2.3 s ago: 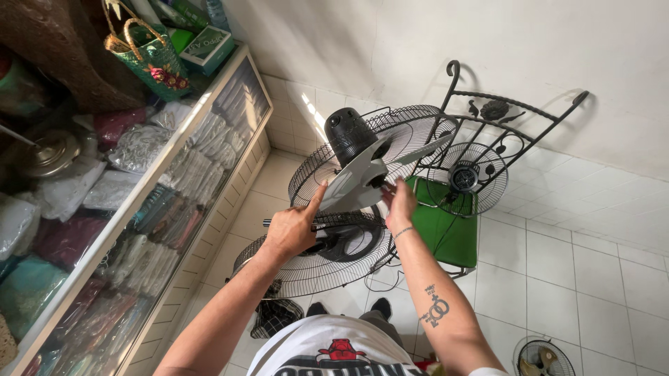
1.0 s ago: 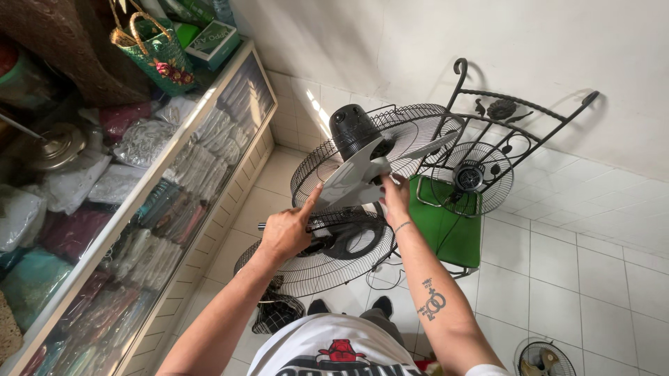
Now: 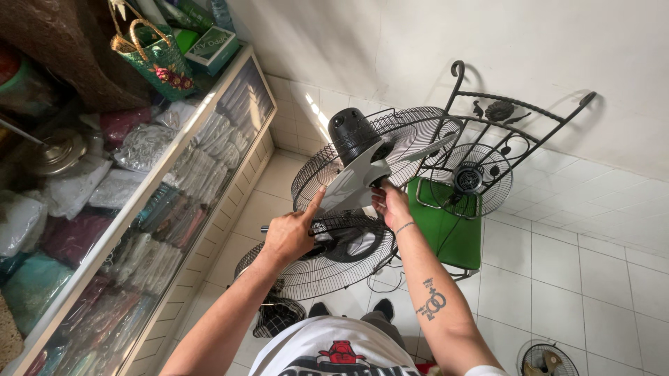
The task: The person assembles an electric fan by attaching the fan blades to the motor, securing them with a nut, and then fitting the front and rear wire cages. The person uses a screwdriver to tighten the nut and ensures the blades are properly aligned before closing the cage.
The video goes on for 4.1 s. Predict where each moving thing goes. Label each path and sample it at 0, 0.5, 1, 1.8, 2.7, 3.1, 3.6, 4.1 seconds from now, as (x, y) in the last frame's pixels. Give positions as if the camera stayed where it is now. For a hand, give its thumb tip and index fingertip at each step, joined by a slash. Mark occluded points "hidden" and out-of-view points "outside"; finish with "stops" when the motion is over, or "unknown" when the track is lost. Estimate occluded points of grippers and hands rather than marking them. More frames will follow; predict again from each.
large black front fan grille: (319, 256) (317, 255) (317, 255) (315, 255) (315, 254) (319, 259) (322, 257) (370, 260)
gray plastic fan blade: (366, 174) (367, 174) (368, 174) (366, 175) (364, 173) (365, 178) (371, 191) (371, 191)
black blade nut: (378, 183) (380, 182) (378, 182) (376, 184) (375, 182) (376, 185) (376, 196) (376, 196)
left hand: (302, 236)/(320, 189) (301, 233)/(319, 188) (300, 235)/(319, 187) (300, 236)/(317, 189) (297, 237)/(317, 190) (297, 237)/(315, 189) (305, 243)/(320, 211) (323, 234)/(330, 213)
right hand: (383, 182)/(382, 182) (381, 184)/(385, 182) (386, 183)/(376, 187) (386, 181)/(376, 185) (383, 178)/(370, 190) (380, 185)/(371, 195) (388, 198)/(384, 200) (464, 215)/(449, 215)

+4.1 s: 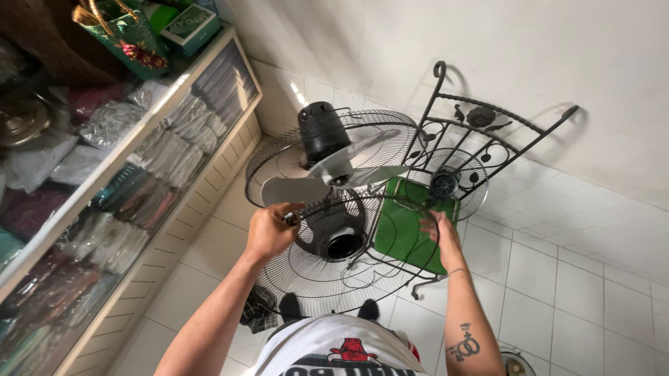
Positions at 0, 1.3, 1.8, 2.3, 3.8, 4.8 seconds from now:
large black front fan grille: (340, 251) (455, 173) (461, 174) (474, 162) (494, 182) (395, 183)
left hand: (294, 222)/(302, 202) (353, 197)/(349, 154) (350, 200)/(356, 156) (396, 170)/(374, 141) (492, 130)/(467, 108) (306, 194)/(277, 174)
right hand: (443, 214)/(429, 212) (557, 180)/(545, 175) (559, 179)/(547, 176) (567, 180)/(554, 176) (563, 195)/(555, 198) (509, 147)/(501, 153)

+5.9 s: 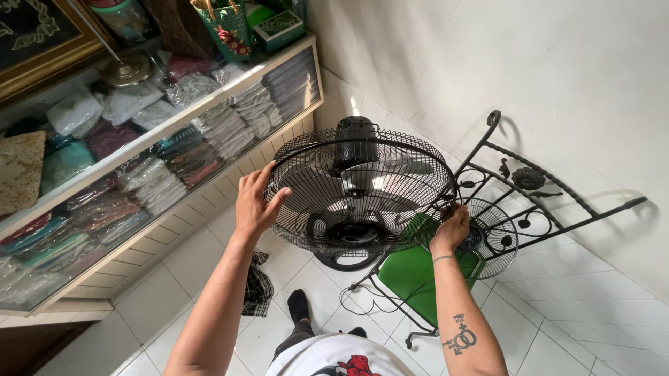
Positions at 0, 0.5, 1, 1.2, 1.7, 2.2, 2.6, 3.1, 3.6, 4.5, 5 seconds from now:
left hand: (293, 191)/(273, 163) (295, 191)/(275, 160) (294, 193)/(272, 163) (294, 192)/(271, 163) (300, 199)/(270, 165) (300, 199)/(269, 167) (283, 200)/(266, 179) (269, 179)/(267, 186) (264, 172)/(267, 182) (279, 170)/(276, 168) (312, 198)/(289, 150)
right hand: (466, 208)/(453, 206) (463, 207)/(450, 206) (460, 200)/(448, 201) (457, 201)/(449, 201) (473, 197)/(465, 191) (471, 199)/(464, 191) (463, 193)/(457, 189) (465, 192)/(457, 189) (468, 190)/(460, 187) (454, 200)/(465, 187) (427, 201)/(456, 180)

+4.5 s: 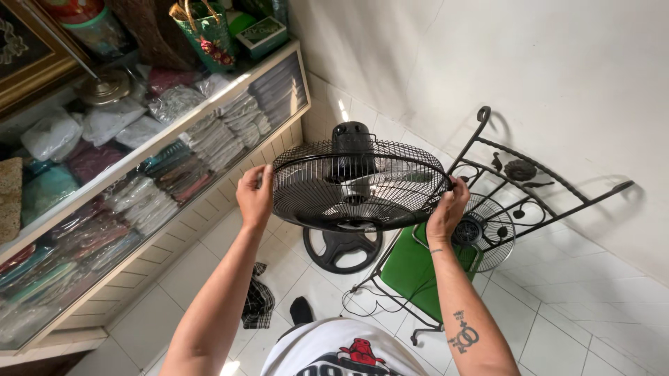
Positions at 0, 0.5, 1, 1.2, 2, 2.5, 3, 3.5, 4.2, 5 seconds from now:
large black front fan grille: (360, 194) (354, 185) (326, 225) stops
black-handled screwdriver: hidden hidden hidden (282, 255) (384, 310) (417, 342) (421, 337) (427, 333) (445, 346) (443, 340)
left hand: (272, 169)/(268, 167) (308, 196)/(281, 147) (283, 192)/(250, 174) (266, 220)/(270, 217) (378, 282)/(393, 288) (412, 318)/(424, 321) (408, 320)/(408, 312) (391, 309)/(394, 301) (383, 313)/(371, 292) (382, 311)/(371, 289)
right hand: (449, 191)/(458, 178) (423, 194)/(449, 171) (420, 217)/(453, 197) (418, 238)/(438, 222) (399, 327)/(396, 320) (425, 358)/(420, 355) (423, 349)/(421, 344) (424, 345)/(421, 342) (441, 350)/(444, 350) (441, 345)/(443, 346)

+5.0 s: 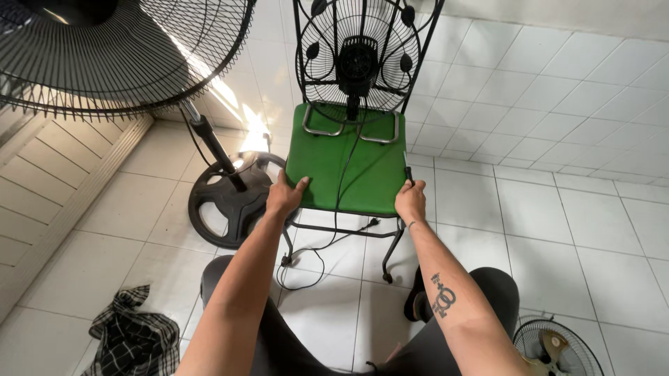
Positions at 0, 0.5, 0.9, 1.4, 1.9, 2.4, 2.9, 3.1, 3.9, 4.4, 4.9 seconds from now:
black-handled screwdriver: (408, 172) (409, 175) (412, 179) (452, 194) (509, 241) (508, 248) (499, 227) (462, 204) (324, 135) (330, 125) (321, 110)
brass-colored metal fan blade: (554, 360) (554, 360) (554, 360) (554, 360) (554, 360) outside (611, 335) (593, 237) (379, 60) (383, 60) (379, 47)
left hand: (307, 176)/(281, 165) (306, 180)/(278, 171) (328, 183)/(319, 161) (455, 188)/(457, 187) (517, 241)/(515, 245) (515, 251)/(511, 254) (505, 232)/(500, 237) (473, 207)/(467, 212) (336, 128)/(335, 126) (341, 115)/(339, 114) (334, 105)/(327, 101)
right hand: (408, 177)/(414, 181) (408, 183)/(413, 187) (412, 188)/(420, 188) (455, 219)/(464, 206) (560, 353)/(567, 367) outside (597, 346)/(600, 352) (585, 264)/(591, 263) (400, 83)/(402, 80) (403, 82)/(406, 78) (393, 71)/(398, 66)

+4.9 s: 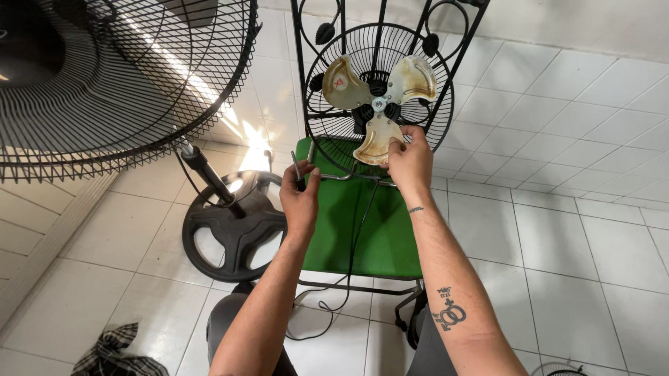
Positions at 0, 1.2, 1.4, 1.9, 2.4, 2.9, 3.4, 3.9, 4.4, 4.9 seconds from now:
black-handled screwdriver: (299, 175) (316, 175) (315, 180) (286, 138) (290, 125) (286, 119) (268, 120) (271, 136) (268, 155) (269, 176)
brass-colored metal fan blade: (378, 103) (371, 110) (373, 106) (363, 126) (357, 147) (354, 152) (331, 157) (335, 161) (332, 166) (334, 161)
small black fan with chrome stand: (376, 102) (373, 111) (374, 112) (361, 152) (348, 173) (350, 178) (324, 178) stops
left hand: (316, 171)/(308, 164) (324, 154)/(324, 144) (314, 147)/(319, 139) (289, 114)/(304, 130) (300, 102)/(307, 122) (303, 100)/(306, 114) (279, 124)/(283, 122) (283, 135)/(290, 129) (277, 144)/(284, 145) (274, 161)/(278, 160)
right hand: (391, 138)/(398, 131) (424, 145)/(413, 136) (419, 153)/(410, 143) (395, 182)/(386, 182) (408, 198)/(381, 204) (388, 209)/(373, 209) (354, 212)/(347, 210) (363, 214)/(362, 212) (361, 213)/(359, 208) (376, 191)/(370, 205)

